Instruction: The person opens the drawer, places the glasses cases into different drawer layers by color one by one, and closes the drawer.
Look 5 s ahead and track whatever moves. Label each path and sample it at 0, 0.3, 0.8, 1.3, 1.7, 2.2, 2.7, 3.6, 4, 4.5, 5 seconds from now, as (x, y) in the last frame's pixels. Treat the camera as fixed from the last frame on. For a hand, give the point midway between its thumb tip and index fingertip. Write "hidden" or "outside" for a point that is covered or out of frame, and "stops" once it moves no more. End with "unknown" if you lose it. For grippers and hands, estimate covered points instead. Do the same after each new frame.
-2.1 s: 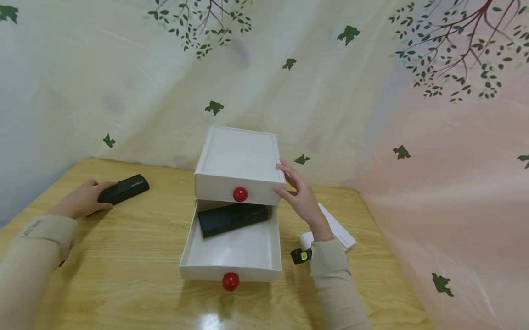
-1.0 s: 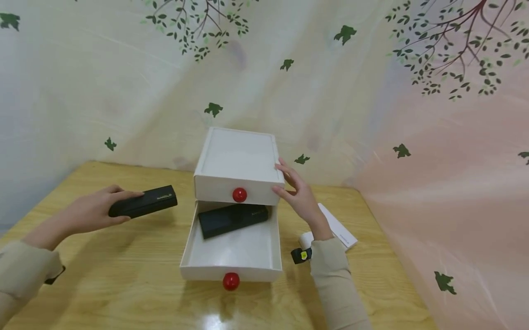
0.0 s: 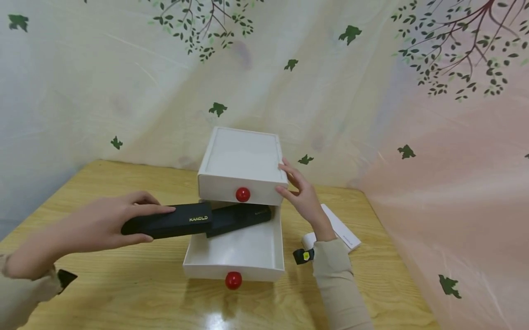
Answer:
black glasses case: (166, 221) (188, 225) (221, 235) (244, 246) (241, 248) (238, 244) (238, 237) (239, 236) (240, 240) (239, 241) (236, 238)
left hand: (164, 227) (184, 230) (218, 235) (241, 245) (239, 249) (238, 246) (238, 239) (239, 238) (240, 242) (239, 240) (239, 246)

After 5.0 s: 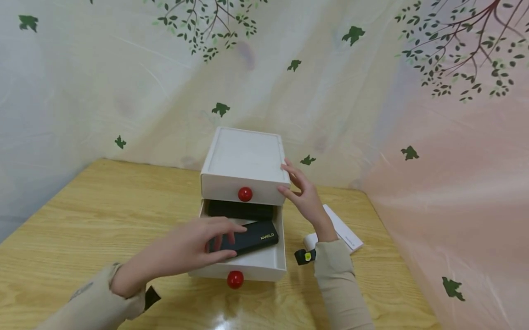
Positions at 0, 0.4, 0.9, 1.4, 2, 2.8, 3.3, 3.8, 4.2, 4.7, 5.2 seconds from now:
white drawer with red knob: (237, 255) (237, 255) (237, 255) (237, 255) (236, 252) (239, 236) (239, 226) (242, 219) (242, 215) (242, 211) (242, 211)
left hand: (242, 246) (241, 274) (235, 306) (232, 301) (240, 284) (243, 260) (244, 241) (245, 228) (246, 221) (245, 215) (244, 216)

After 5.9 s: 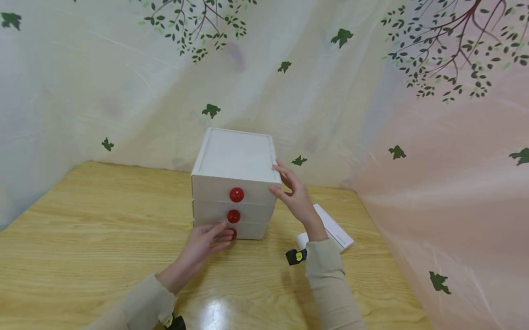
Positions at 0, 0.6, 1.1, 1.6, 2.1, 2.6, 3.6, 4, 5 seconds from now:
left hand: (228, 226) (215, 192) (203, 165) stops
right hand: (272, 176) (272, 176) (276, 183) (278, 199) (273, 220) (256, 238) (237, 239) (235, 237) (230, 230)

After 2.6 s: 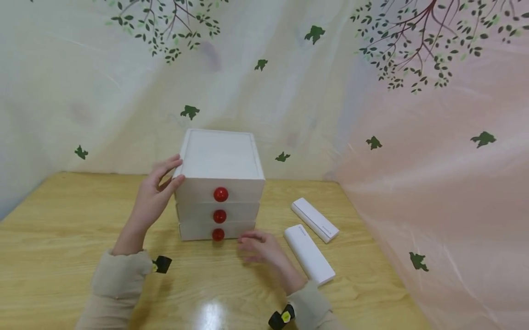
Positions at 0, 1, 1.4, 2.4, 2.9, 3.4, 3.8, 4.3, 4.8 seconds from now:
right hand: (243, 237) (224, 241) (222, 238) (217, 231) (217, 229) (218, 232) (217, 235) (216, 245) (213, 244)

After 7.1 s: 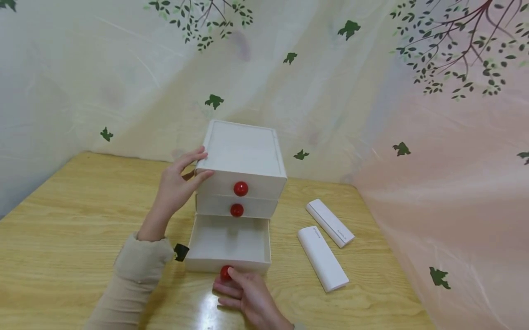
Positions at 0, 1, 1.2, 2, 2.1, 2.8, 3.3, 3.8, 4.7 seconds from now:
white glasses case: (322, 258) (322, 258) (322, 258) (322, 258) (322, 258) (322, 258) (322, 258) (320, 258) (315, 245)
right hand: (225, 270) (220, 287) (222, 288) (237, 291) (243, 293) (282, 278) (307, 260) (317, 256) (316, 243)

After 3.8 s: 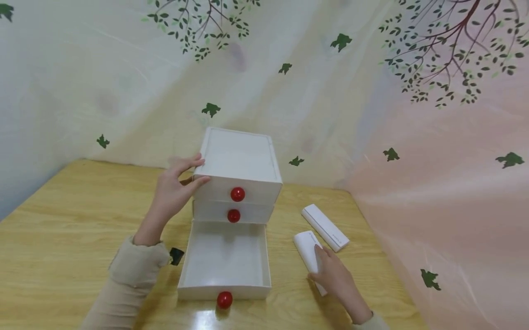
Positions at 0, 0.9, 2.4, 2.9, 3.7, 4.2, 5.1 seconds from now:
white glasses case: (317, 262) (312, 248) (242, 246) (232, 251) (227, 246) (229, 239) (229, 238)
right hand: (314, 260) (313, 247) (247, 251) (233, 253) (229, 248) (230, 240) (232, 241)

